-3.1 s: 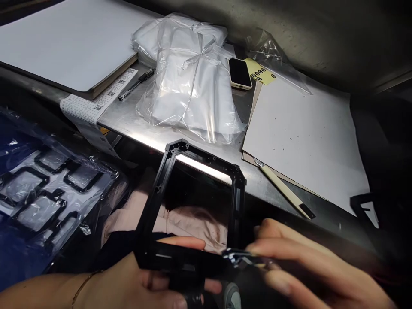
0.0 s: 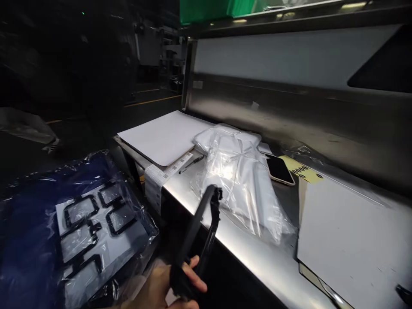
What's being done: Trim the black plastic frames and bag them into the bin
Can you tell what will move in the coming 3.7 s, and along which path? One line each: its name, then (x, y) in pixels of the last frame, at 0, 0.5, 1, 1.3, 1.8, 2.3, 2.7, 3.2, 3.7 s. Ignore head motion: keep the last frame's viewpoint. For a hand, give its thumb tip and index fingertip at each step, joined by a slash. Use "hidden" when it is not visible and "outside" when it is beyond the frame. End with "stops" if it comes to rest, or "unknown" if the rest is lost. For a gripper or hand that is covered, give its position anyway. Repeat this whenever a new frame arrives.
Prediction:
black plastic frame: (198, 242) (175, 248) (152, 253) (132, 259) (152, 271) (121, 292) (161, 306) outside outside
clear plastic bag: hidden hidden hidden (228, 186) (233, 247) (222, 300) outside outside outside

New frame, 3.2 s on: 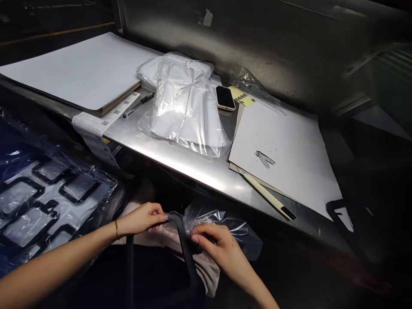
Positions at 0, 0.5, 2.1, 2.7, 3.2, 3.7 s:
black plastic frame: (161, 262) (143, 259) (144, 233) (95, 207) (103, 205) (41, 206)
clear plastic bag: (219, 230) (180, 251) (146, 228) (95, 209) (104, 206) (41, 207)
left hand: (169, 215)/(165, 222) (150, 215)/(142, 224) (101, 223)/(95, 233) (79, 199)/(82, 199) (100, 206)/(96, 200) (9, 168)/outside

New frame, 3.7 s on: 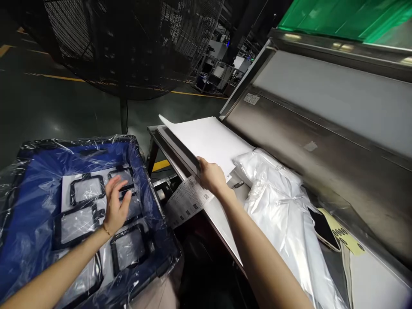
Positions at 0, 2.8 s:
large white paper sheet: (206, 144) (94, 230)
left hand: (129, 193)/(127, 182) (109, 227)/(107, 215)
right hand: (195, 168)/(197, 163) (212, 146)/(216, 142)

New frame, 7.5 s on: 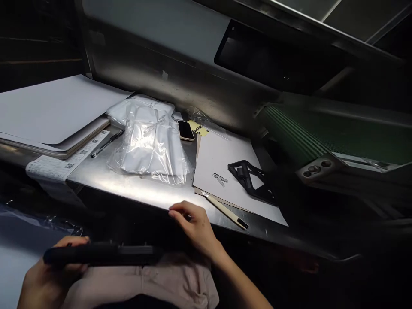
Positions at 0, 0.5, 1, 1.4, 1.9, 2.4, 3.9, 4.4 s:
black plastic frame: hidden hidden (155, 287) (156, 304) (130, 289) outside (141, 307) outside
clear plastic bag: hidden (158, 153) (156, 209) (166, 236) (174, 266) (191, 252) (157, 265) (175, 262)
right hand: (169, 210)/(168, 213) (170, 172)/(170, 175) (146, 269)/(153, 273) (151, 298)/(159, 300) (182, 263)/(183, 264) (175, 265)/(179, 258) (170, 286)/(167, 297) outside

